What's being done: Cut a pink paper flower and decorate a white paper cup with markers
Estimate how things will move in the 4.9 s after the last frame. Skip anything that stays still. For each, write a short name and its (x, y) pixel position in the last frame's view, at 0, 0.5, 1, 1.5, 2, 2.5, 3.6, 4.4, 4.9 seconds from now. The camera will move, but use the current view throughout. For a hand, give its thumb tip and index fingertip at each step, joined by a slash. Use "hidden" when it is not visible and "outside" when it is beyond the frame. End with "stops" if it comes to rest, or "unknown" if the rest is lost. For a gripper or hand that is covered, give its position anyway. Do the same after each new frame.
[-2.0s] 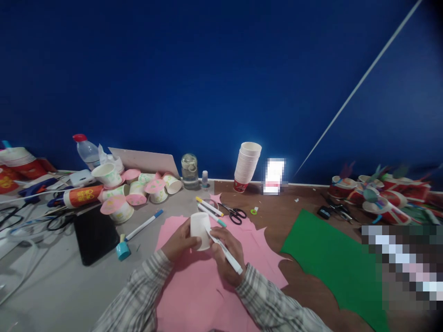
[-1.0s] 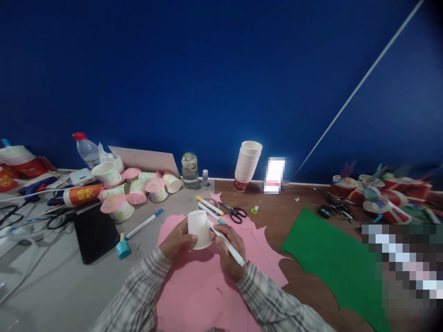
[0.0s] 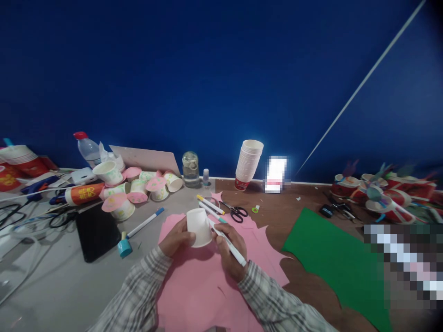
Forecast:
white paper cup: (199, 228) (200, 229) (199, 229) (199, 228) (198, 219) (199, 218) stops
white marker: (230, 246) (225, 253) (227, 250) (228, 238) (217, 251) (212, 262) (224, 265) (223, 253) (223, 253)
left hand: (196, 236)/(202, 214) (199, 237)/(203, 214) (198, 238)/(203, 214) (195, 237)/(202, 213) (189, 219)/(199, 209) (193, 228)/(199, 212) (200, 227)/(202, 210) stops
right hand: (218, 237)/(215, 228) (213, 245)/(207, 234) (215, 242)/(211, 232) (220, 231)/(218, 216) (206, 248)/(205, 229) (206, 250)/(196, 240) (209, 258)/(203, 239) (212, 245)/(209, 233) (212, 245)/(208, 234)

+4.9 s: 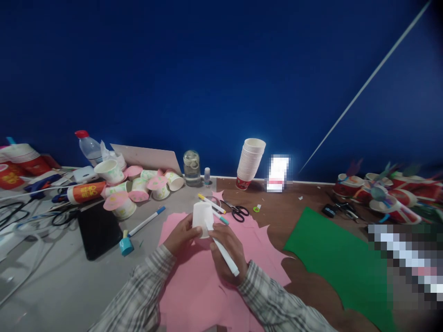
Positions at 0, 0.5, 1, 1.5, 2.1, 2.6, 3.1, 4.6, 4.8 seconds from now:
white marker: (224, 253) (224, 251) (223, 252) (225, 256) (226, 247) (229, 241) (232, 241) (220, 228) (225, 225)
right hand: (213, 245)/(209, 234) (213, 244)/(208, 232) (212, 244)/(208, 234) (210, 248)/(205, 243) (215, 241)/(210, 231) (220, 235)/(216, 226) (222, 235)/(217, 227) (220, 233)/(215, 217) (222, 225)/(220, 212)

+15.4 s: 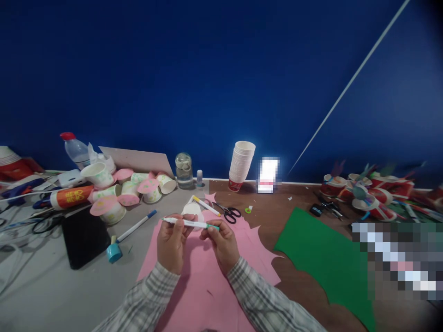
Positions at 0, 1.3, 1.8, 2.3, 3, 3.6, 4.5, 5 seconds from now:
white paper cup: (192, 212) (192, 212) (192, 212) (193, 217) (205, 232) (199, 231) stops
marker with teal cap: (192, 223) (193, 227) (216, 208) (223, 211) (231, 207) (235, 224) (228, 252) (228, 250)
left hand: (182, 221)/(180, 218) (182, 224)/(180, 221) (186, 233)/(181, 210) (197, 229)/(186, 205) (205, 236)/(204, 222) (205, 236)/(204, 220) (208, 238)/(202, 223) (207, 238)/(201, 222)
right hand: (209, 227)/(209, 224) (206, 231)/(206, 230) (227, 213)/(224, 207) (232, 207)/(230, 212) (235, 206)/(233, 205) (225, 222)/(221, 213) (211, 241)/(208, 236) (211, 239)/(209, 235)

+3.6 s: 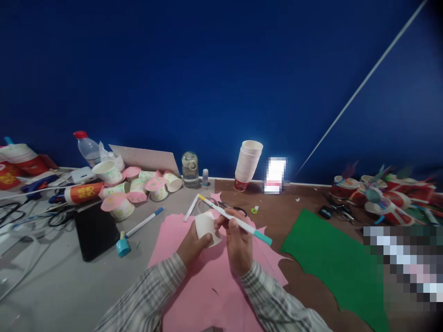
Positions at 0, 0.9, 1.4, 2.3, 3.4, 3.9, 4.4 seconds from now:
marker with teal cap: (242, 223) (234, 250) (235, 249) (235, 250) (236, 246) (240, 241) (239, 238)
right hand: (232, 221)/(228, 212) (217, 239)/(214, 234) (218, 237)/(216, 233) (219, 237)/(215, 232) (220, 234)/(215, 230) (224, 229)/(220, 226) (224, 228)/(221, 222)

